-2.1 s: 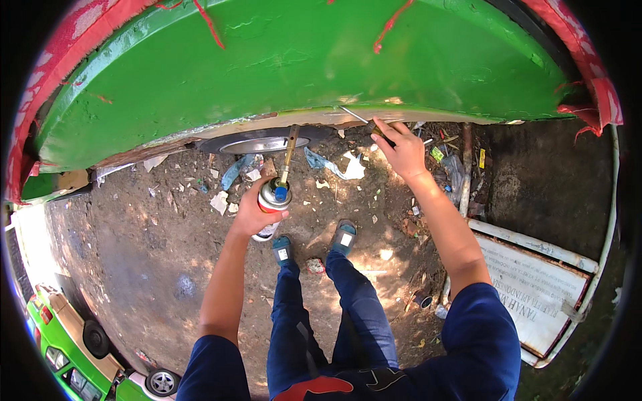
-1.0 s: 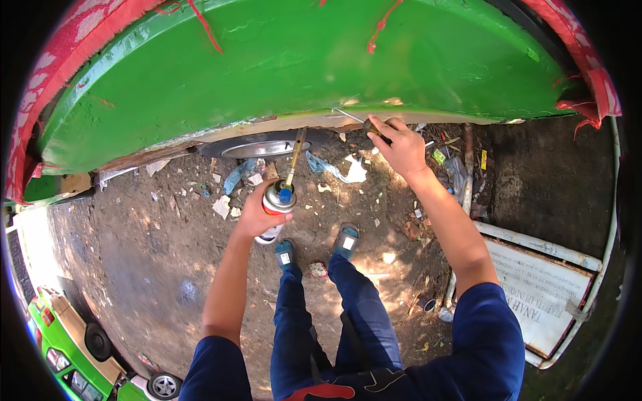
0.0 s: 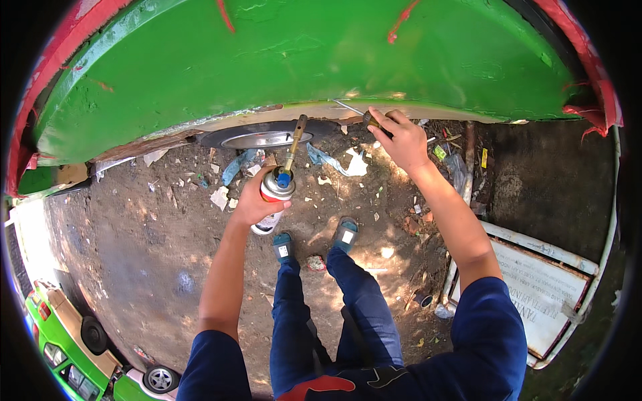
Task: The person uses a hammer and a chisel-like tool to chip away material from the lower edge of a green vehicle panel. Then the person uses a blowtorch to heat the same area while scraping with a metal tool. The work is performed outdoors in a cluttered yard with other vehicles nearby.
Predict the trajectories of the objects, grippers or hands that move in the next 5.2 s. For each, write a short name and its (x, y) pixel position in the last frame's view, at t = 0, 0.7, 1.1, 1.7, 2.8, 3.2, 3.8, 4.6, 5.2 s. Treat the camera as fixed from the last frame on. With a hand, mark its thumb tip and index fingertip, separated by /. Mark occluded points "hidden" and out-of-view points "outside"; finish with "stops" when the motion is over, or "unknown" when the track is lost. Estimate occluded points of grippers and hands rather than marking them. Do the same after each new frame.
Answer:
gas canister blowtorch: (278, 185) (267, 189) (263, 192) (265, 188) (247, 199) (266, 181) (254, 191) (249, 199) (243, 206)
screwdriver with black and yellow handle: (365, 116) (351, 117) (369, 119) (367, 116) (352, 118) (364, 117) (362, 119) (363, 113) (352, 109)
left hand: (290, 204)/(279, 170) (280, 208)/(270, 173) (277, 212)/(265, 175) (278, 207)/(267, 170) (258, 218)/(247, 182) (275, 201)/(265, 165) (266, 210)/(255, 176) (261, 218)/(250, 183) (256, 226)/(245, 189)
right hand: (375, 126)/(374, 108) (361, 129)/(361, 112) (376, 129)/(379, 111) (371, 126)/(372, 108) (356, 129)/(362, 115) (367, 128)/(373, 114) (366, 128)/(372, 115) (369, 124)/(369, 106) (366, 123)/(356, 106)

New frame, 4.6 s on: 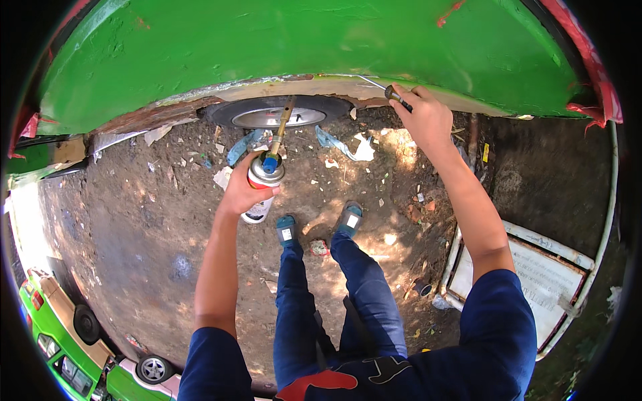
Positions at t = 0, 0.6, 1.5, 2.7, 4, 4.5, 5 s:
gas canister blowtorch: (266, 170) (260, 177) (273, 182) (265, 176) (261, 172) (261, 178) (263, 180)
screwdriver with black and yellow handle: (387, 91) (377, 86) (378, 93) (371, 97) (348, 93) (369, 91) (359, 84)
left hand: (279, 190)/(267, 155) (274, 198)/(261, 161) (282, 203)/(275, 163) (277, 197)/(267, 159) (275, 193)/(264, 159) (275, 198)/(263, 163) (276, 200)/(265, 162)
right hand: (393, 102)/(393, 85) (390, 101)/(382, 83) (397, 110)/(383, 89) (372, 110)/(375, 92) (354, 103)/(357, 88) (371, 103)/(375, 89) (367, 95)/(364, 77)

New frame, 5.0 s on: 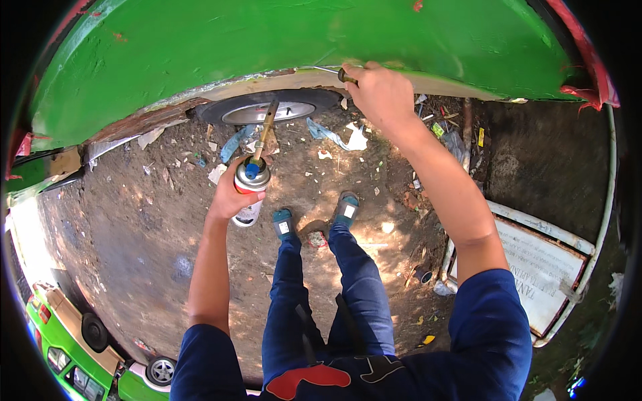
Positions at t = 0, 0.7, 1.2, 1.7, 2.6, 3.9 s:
gas canister blowtorch: (252, 176) (252, 182) (244, 183) (257, 164) (277, 147) (251, 165)
screwdriver with black and yellow handle: (341, 74) (310, 76) (348, 77) (383, 99) (395, 181) (388, 184)
left hand: (266, 196)/(253, 159) (264, 203)/(252, 165) (258, 203)/(246, 165) (269, 185)/(257, 147) (288, 164)/(276, 135) (265, 179)/(247, 151)
right hand: (349, 85)/(346, 68) (324, 88)/(318, 71) (357, 89)/(354, 71) (382, 112)/(397, 104) (399, 184)/(408, 199) (391, 190)/(404, 200)

